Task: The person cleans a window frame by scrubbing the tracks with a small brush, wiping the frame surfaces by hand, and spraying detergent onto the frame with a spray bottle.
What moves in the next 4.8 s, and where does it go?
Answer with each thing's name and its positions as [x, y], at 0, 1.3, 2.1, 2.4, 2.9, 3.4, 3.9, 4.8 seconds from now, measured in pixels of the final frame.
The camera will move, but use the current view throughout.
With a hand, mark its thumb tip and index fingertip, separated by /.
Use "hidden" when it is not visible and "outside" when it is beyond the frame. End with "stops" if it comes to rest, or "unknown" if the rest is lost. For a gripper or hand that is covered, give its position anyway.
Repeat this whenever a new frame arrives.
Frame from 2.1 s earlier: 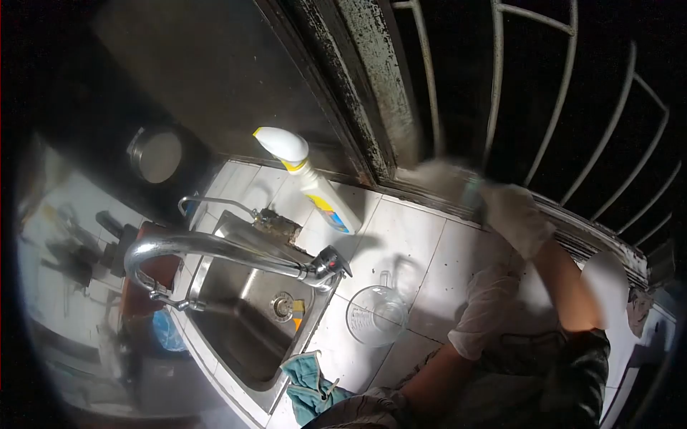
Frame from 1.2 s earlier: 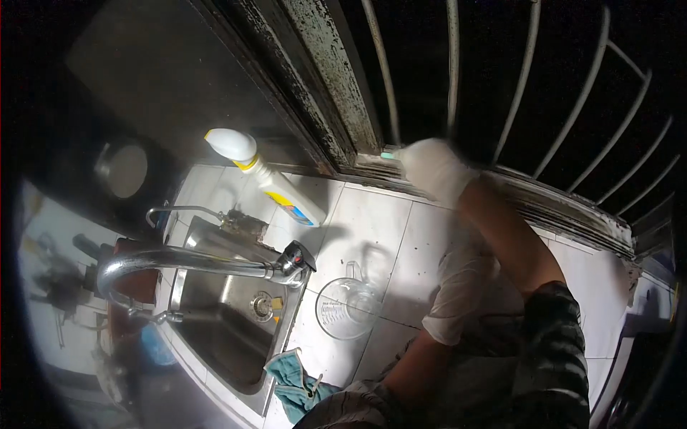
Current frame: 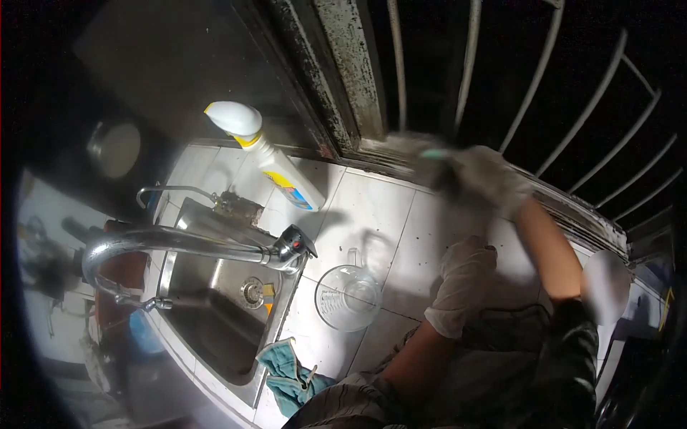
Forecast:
small green brush: [436, 153] [456, 166] [439, 162] [375, 146] [388, 151] [433, 163] [435, 163] [450, 168]
left hand: [488, 251]/[485, 251] [491, 256]/[485, 246] [492, 253]/[490, 245] [485, 255]/[480, 250] [483, 244]/[479, 241] [471, 242]/[468, 253] [476, 240]/[473, 243] [489, 264]/[485, 259]
right hand: [454, 161]/[443, 158] [470, 175]/[461, 174] [456, 169]/[450, 165] [399, 155]/[396, 154] [407, 154]/[398, 150] [454, 170]/[440, 161] [454, 169]/[445, 160] [471, 176]/[458, 166]

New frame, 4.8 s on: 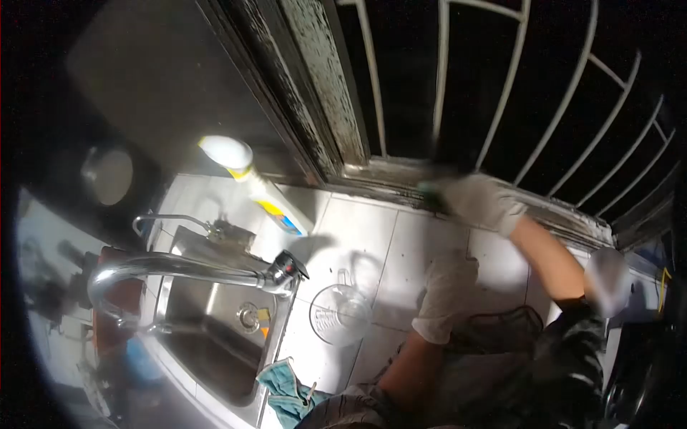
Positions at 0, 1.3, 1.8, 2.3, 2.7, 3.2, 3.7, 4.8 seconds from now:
small green brush: [429, 187] [414, 187] [453, 196] [422, 192] [571, 232] [470, 201] [592, 241] [588, 229]
left hand: [473, 273]/[469, 269] [474, 273]/[473, 273] [468, 275]/[470, 262] [469, 275]/[470, 267] [470, 265]/[468, 268] [470, 267]/[469, 268] [474, 269]/[470, 269] [579, 236]/[583, 220]
right hand: [450, 192]/[437, 184] [431, 193]/[420, 191] [472, 196]/[456, 190] [451, 202]/[444, 200] [579, 236]/[568, 226] [497, 207]/[485, 198] [599, 242]/[595, 233] [580, 241]/[580, 232]

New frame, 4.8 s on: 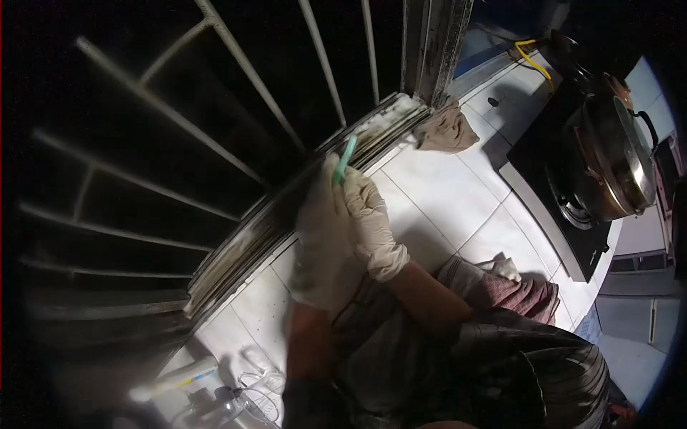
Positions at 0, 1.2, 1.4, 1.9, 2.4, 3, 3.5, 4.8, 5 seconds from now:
small green brush: [345, 160] [414, 115] [409, 119] [420, 112] [422, 109] [431, 113] [417, 114] [404, 102] [392, 93]
left hand: [340, 181]/[333, 159] [392, 122]/[395, 113] [389, 129]/[389, 123] [408, 117]/[400, 120] [410, 120]/[414, 99] [410, 120]/[418, 104] [398, 122]/[413, 103] [400, 109]/[390, 108] [389, 101]/[386, 107]
right hand: [346, 183]/[339, 174] [368, 191]/[363, 182] [368, 189]/[364, 184] [365, 186]/[360, 186] [358, 189]/[352, 189] [356, 187]/[350, 186] [356, 189]/[350, 186] [351, 196]/[344, 195] [347, 193]/[341, 195]

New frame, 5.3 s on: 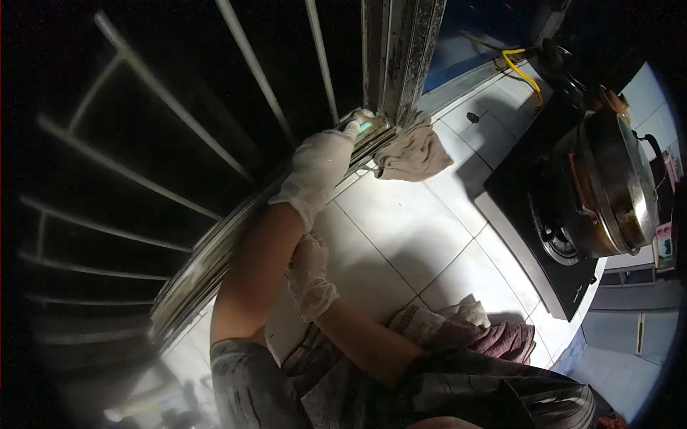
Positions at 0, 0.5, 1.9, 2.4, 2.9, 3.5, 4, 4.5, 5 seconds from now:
small green brush: [363, 128] [340, 108] [347, 106] [348, 104] [370, 116] [349, 129] [365, 116] [370, 113] [314, 139]
left hand: [353, 136]/[337, 143] [340, 127]/[338, 120] [346, 120]/[339, 116] [346, 99]/[337, 118] [365, 115]/[346, 127] [346, 139]/[326, 148] [358, 116]/[343, 132] [367, 113]/[348, 128] [296, 160]/[301, 146]
right hand: [301, 232]/[296, 230] [298, 231]/[290, 227] [289, 232]/[282, 231] [287, 232]/[284, 228] [290, 231]/[285, 229] [288, 236]/[283, 229] [290, 226]/[286, 221] [281, 231]/[282, 222] [280, 231]/[273, 231]

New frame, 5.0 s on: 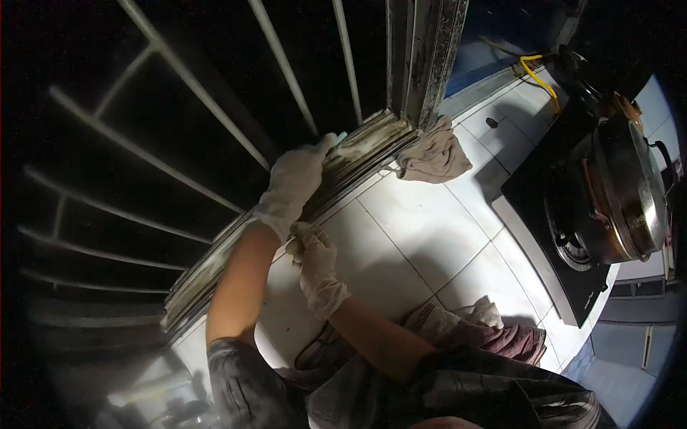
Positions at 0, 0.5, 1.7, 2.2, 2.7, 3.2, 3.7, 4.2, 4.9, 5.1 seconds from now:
small green brush: [339, 138] [375, 117] [350, 133] [388, 125] [383, 132] [390, 129] [371, 146] [360, 154] [318, 183] [375, 143]
crumpled dirty wipe: [298, 240] [311, 243] [295, 245] [313, 246] [307, 245] [314, 246] [303, 246] [299, 248] [290, 246] [297, 258]
left hand: [321, 158]/[326, 144] [364, 126]/[353, 129] [335, 150]/[340, 137] [371, 135]/[375, 127] [381, 136]/[368, 140] [385, 129]/[369, 142] [361, 154]/[358, 151] [349, 157]/[347, 161] [295, 197]/[316, 181] [364, 152]/[358, 153]
right hand: [303, 226]/[296, 226] [307, 230]/[302, 226] [298, 230]/[292, 227] [297, 232]/[294, 224] [303, 234]/[296, 225] [302, 231]/[295, 224] [300, 238]/[295, 230] [295, 230]/[290, 234] [286, 238]/[284, 236] [288, 243]/[279, 237]

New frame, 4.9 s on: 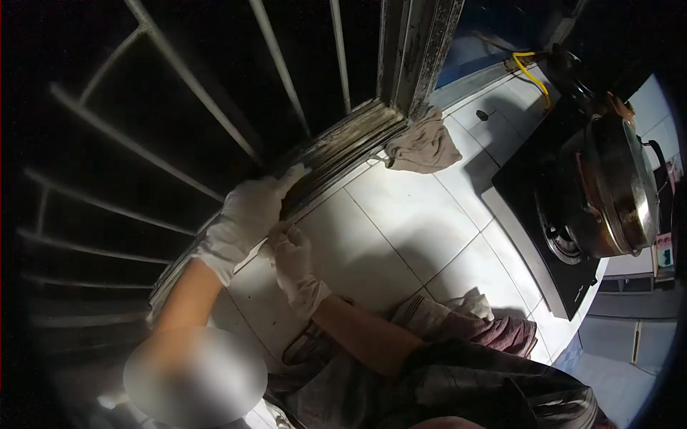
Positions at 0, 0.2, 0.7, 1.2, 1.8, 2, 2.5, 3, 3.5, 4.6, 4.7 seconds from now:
small green brush: [305, 172] [364, 131] [294, 179] [354, 136] [354, 125] [295, 165] [350, 128] [361, 122] [314, 158] [356, 129] [324, 150]
crumpled dirty wipe: [276, 237] [283, 250] [265, 246] [278, 247] [259, 253] [252, 256] [251, 261] [251, 266] [250, 271] [264, 264] [250, 269]
left hand: [281, 186]/[303, 170] [353, 140]/[346, 142] [279, 192]/[295, 173] [337, 146]/[343, 139] [342, 127]/[329, 142] [271, 189]/[280, 173] [339, 137]/[329, 151] [349, 127]/[335, 132] [302, 165]/[300, 166] [351, 133]/[337, 140] [316, 162]/[316, 157]
right hand: [272, 229]/[269, 226] [274, 234]/[265, 227] [261, 241]/[256, 241] [266, 237]/[258, 233] [251, 264]/[254, 254] [250, 258]/[250, 253] [249, 261]/[251, 256] [252, 278]/[251, 268] [247, 267]/[248, 257] stops

